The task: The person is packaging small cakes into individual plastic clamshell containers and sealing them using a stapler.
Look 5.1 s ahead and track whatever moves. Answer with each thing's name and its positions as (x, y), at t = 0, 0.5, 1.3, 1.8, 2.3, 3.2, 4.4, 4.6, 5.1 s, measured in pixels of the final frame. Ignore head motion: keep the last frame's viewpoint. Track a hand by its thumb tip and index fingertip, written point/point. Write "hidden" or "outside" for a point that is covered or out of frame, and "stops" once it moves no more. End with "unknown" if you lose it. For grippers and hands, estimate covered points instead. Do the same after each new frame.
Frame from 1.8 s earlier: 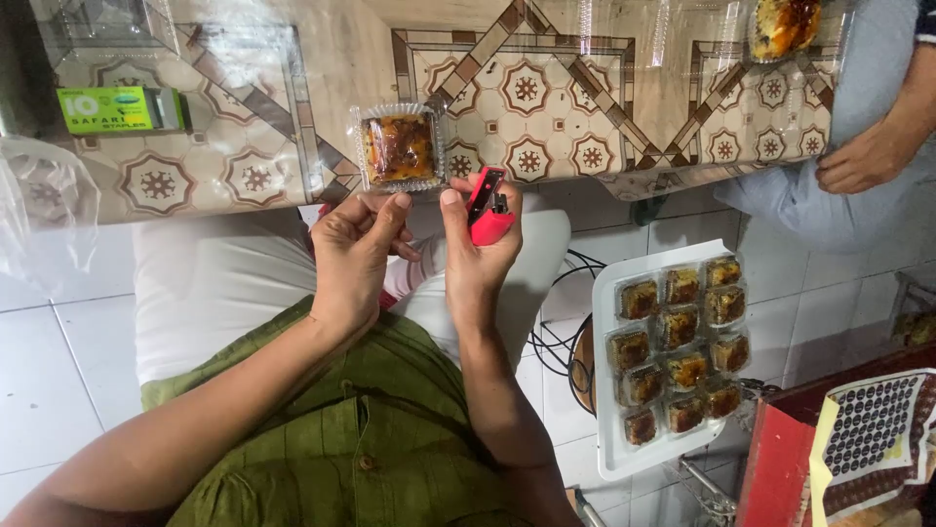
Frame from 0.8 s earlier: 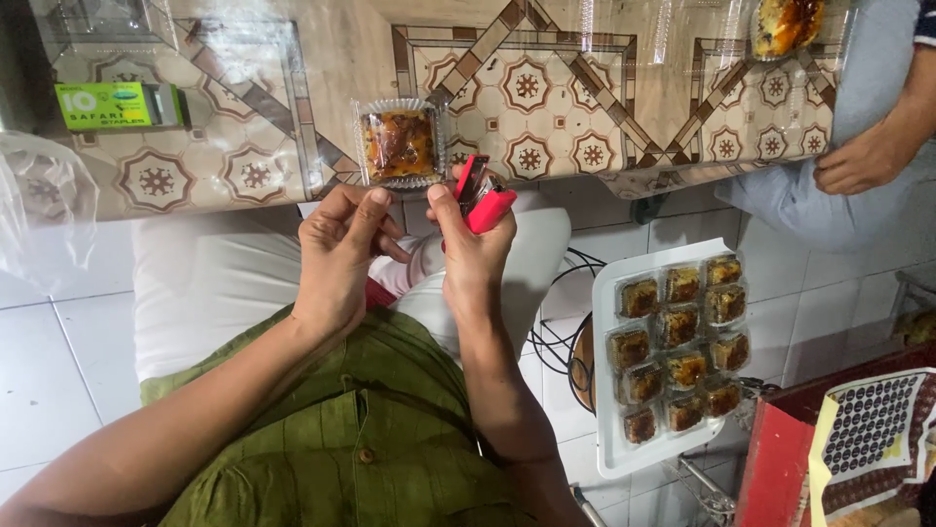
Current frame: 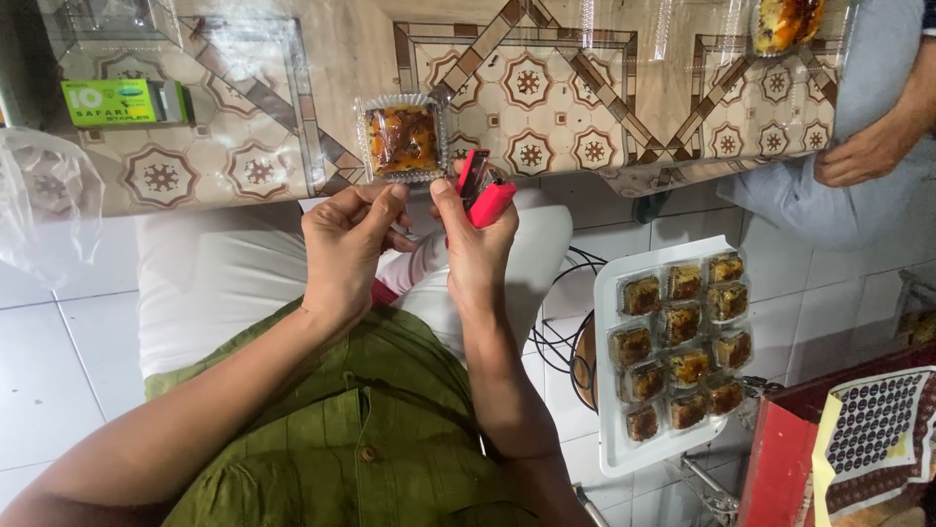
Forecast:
cake in clear plastic clamshell: (402, 139) (401, 139) (401, 139) (402, 135) (400, 132) (385, 116) (396, 137) (399, 147) (399, 146)
red stapler: (486, 192) (485, 198) (481, 197) (479, 194) (478, 194) (434, 129) (523, 176) (503, 222) (495, 208)
left hand: (406, 186)/(406, 196) (403, 186)/(403, 203) (416, 191)/(408, 197) (407, 185)/(407, 186) (403, 179)/(405, 188) (400, 183)/(406, 171) (400, 182)/(396, 194) (407, 196)/(400, 205) (403, 196)/(399, 203)
right hand: (437, 181)/(458, 166) (435, 187)/(458, 172) (432, 184)/(459, 170) (430, 184)/(456, 172) (431, 180)/(456, 172) (409, 165)/(426, 99) (478, 167)/(499, 150) (456, 212)/(478, 196) (445, 188)/(474, 182)

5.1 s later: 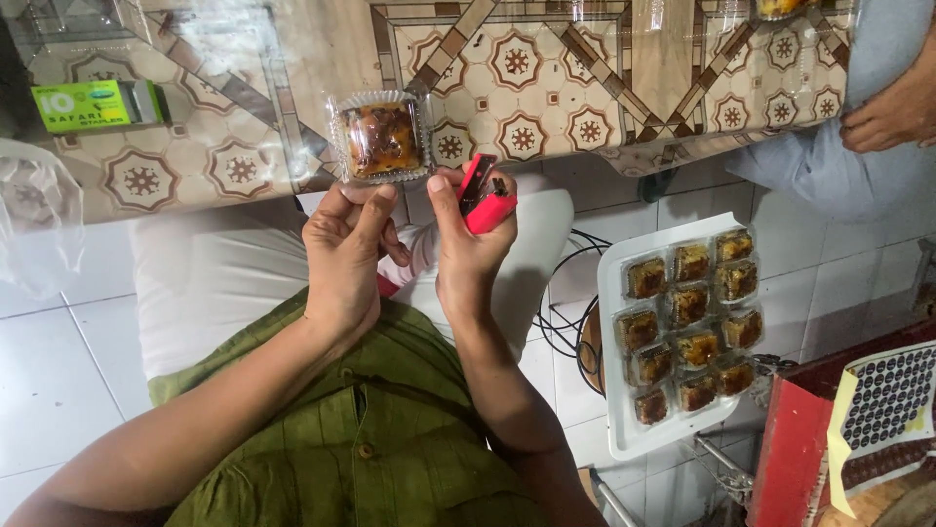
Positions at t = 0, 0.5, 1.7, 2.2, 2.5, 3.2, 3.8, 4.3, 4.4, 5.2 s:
red stapler: (486, 198) (472, 198) (476, 204) (467, 199) (466, 195) (460, 217) (416, 234) (410, 229) (411, 230) (416, 235)
left hand: (390, 189)/(386, 197) (387, 187)/(386, 200) (389, 186)/(389, 198) (392, 186)/(392, 198) (391, 185)/(390, 201) (382, 188)/(381, 204) (383, 189)/(385, 202) (386, 190)/(390, 210) (388, 192)/(389, 211) (410, 193)/(419, 218)
right hand: (433, 179)/(463, 171) (434, 176)/(458, 170) (434, 193)/(448, 183) (414, 187)/(439, 172) (411, 184)/(437, 168) (428, 217)/(437, 213) (412, 234)/(407, 213) (403, 217)/(403, 214) (404, 216)/(402, 213) (409, 222)/(407, 222)

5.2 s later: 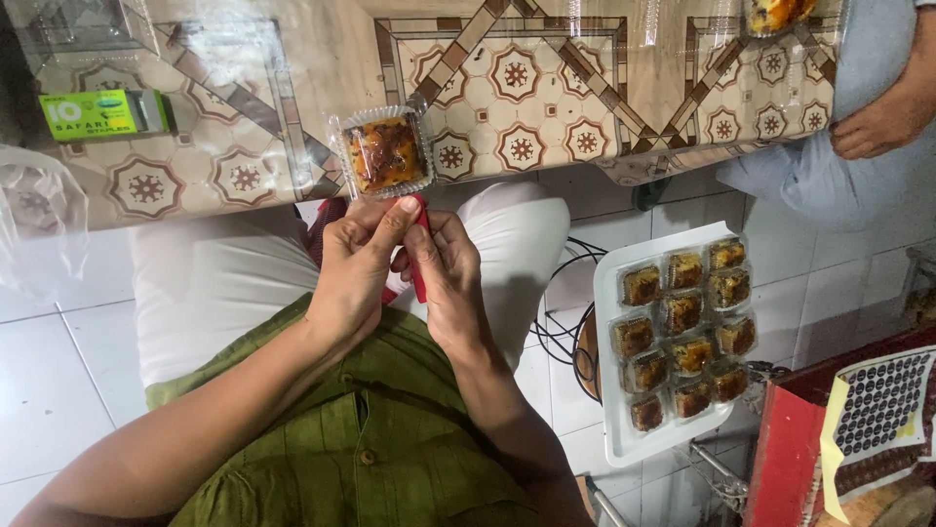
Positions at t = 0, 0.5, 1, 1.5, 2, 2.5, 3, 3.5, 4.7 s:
cake in clear plastic clamshell: (385, 154) (380, 140) (342, 119) (334, 110) (341, 124) (354, 132) (364, 151) (380, 167) (394, 156)
red stapler: (420, 242) (435, 264) (433, 257) (430, 247) (428, 243) (427, 244) (427, 243) (440, 231) (473, 208)
left hand: (414, 200)/(423, 224) (381, 186)/(391, 203) (308, 159)/(308, 167) (344, 169)/(357, 178) (351, 180)/(359, 186) (336, 100)/(313, 58) (313, 130)/(318, 151) (332, 167)/(336, 181) (392, 212)/(390, 215)
right hand: (413, 229)/(410, 228) (446, 252)/(420, 235) (443, 246)/(422, 232) (443, 229)/(419, 220) (444, 225)/(420, 214) (439, 228)/(418, 214) (442, 227)/(416, 203) (457, 213)/(439, 200) (422, 203)/(448, 197)

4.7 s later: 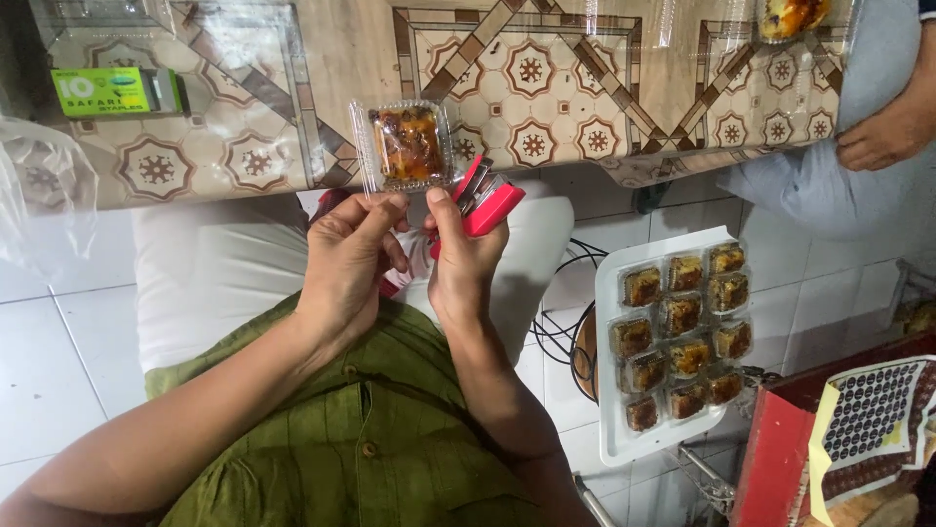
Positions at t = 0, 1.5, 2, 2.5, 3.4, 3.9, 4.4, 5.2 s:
red stapler: (484, 201) (423, 226) (426, 234) (425, 234) (471, 256) (455, 263) (449, 269) (428, 256)
left hand: (405, 200)/(402, 203) (418, 200)/(418, 203) (427, 195)/(435, 207) (423, 197)/(432, 205) (462, 265)/(462, 230) (425, 246)/(445, 238) (397, 232)/(417, 225) (431, 245)/(438, 233)
right hand: (433, 194)/(459, 188) (424, 222)/(414, 223) (428, 222)/(412, 223) (426, 224)/(413, 223) (477, 257)/(449, 231) (454, 271)/(450, 264) (453, 280)/(464, 242) (442, 272)/(454, 220)

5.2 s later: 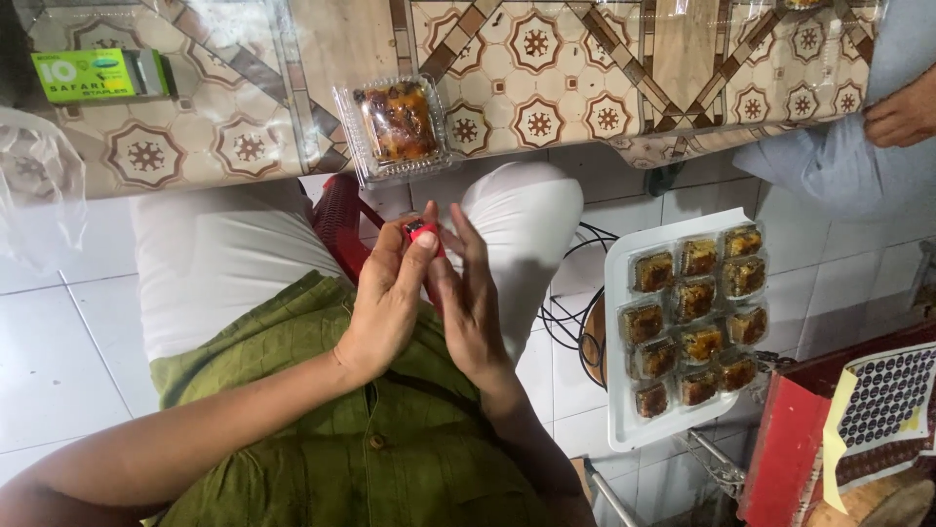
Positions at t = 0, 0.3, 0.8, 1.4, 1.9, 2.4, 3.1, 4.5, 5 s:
red stapler: (426, 246) (429, 245) (437, 244) (455, 253) (476, 250) (473, 285) (429, 268) (513, 202) (543, 259)
left hand: (428, 236)/(436, 222) (436, 238)/(448, 222) (447, 242)/(423, 257) (489, 262)/(447, 282) (456, 224)/(462, 230) (415, 189)/(437, 202) (397, 117)/(433, 158) (489, 194)/(487, 185) (546, 201)/(520, 221)
right hand: (439, 263)/(452, 209) (446, 262)/(419, 273) (453, 273)/(436, 267) (472, 282)/(449, 289) (471, 266)/(485, 274) (486, 316)/(512, 290) (455, 417)/(457, 357) (508, 182)/(488, 178) (518, 177)/(502, 170)

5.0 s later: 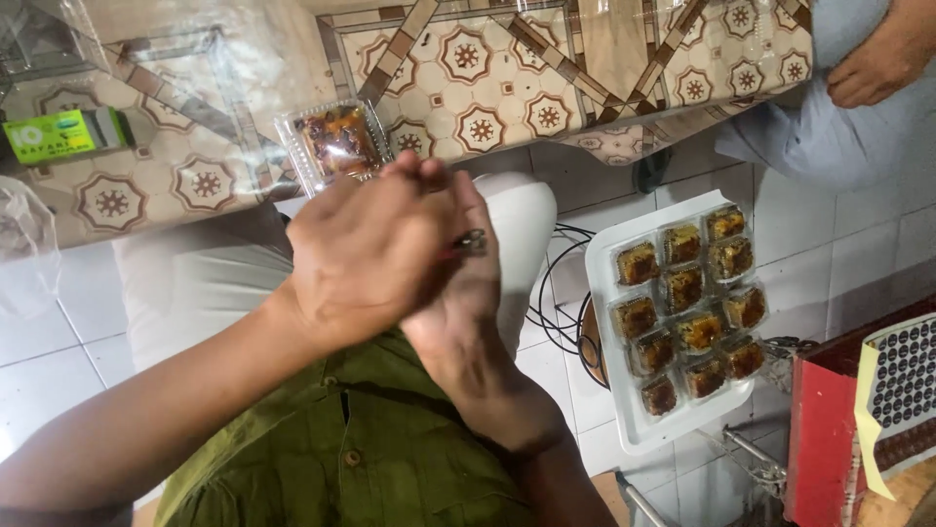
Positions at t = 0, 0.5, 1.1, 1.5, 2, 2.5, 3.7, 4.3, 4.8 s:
red stapler: (462, 244) (301, 221) (263, 309) (219, 312) (158, 284) (167, 273) (109, 277) (91, 272) (89, 268)
green staple box: (63, 133) (63, 133) (63, 133) (63, 133) (63, 128) (56, 127) (83, 162) (87, 155) (91, 157)
small metal staple strips: (474, 243) (371, 233) (244, 197) hidden hidden hidden hidden hidden hidden
left hand: (455, 188)/(435, 210) (270, 134)/(276, 164) (210, 248)/(218, 252) (151, 242)/(167, 272) (90, 205)/(42, 145) (105, 196)/(55, 139) (60, 182)/(4, 124) (22, 174)/(17, 110) (18, 176)/(7, 111)
right hand: (454, 176)/(431, 170) (388, 194)/(362, 173) (247, 178)/(232, 174) (55, 127)/(34, 121) (125, 121)/(74, 107) (90, 121)/(91, 118) (86, 185)/(97, 153) (127, 166)/(84, 159) (118, 160)/(89, 148)

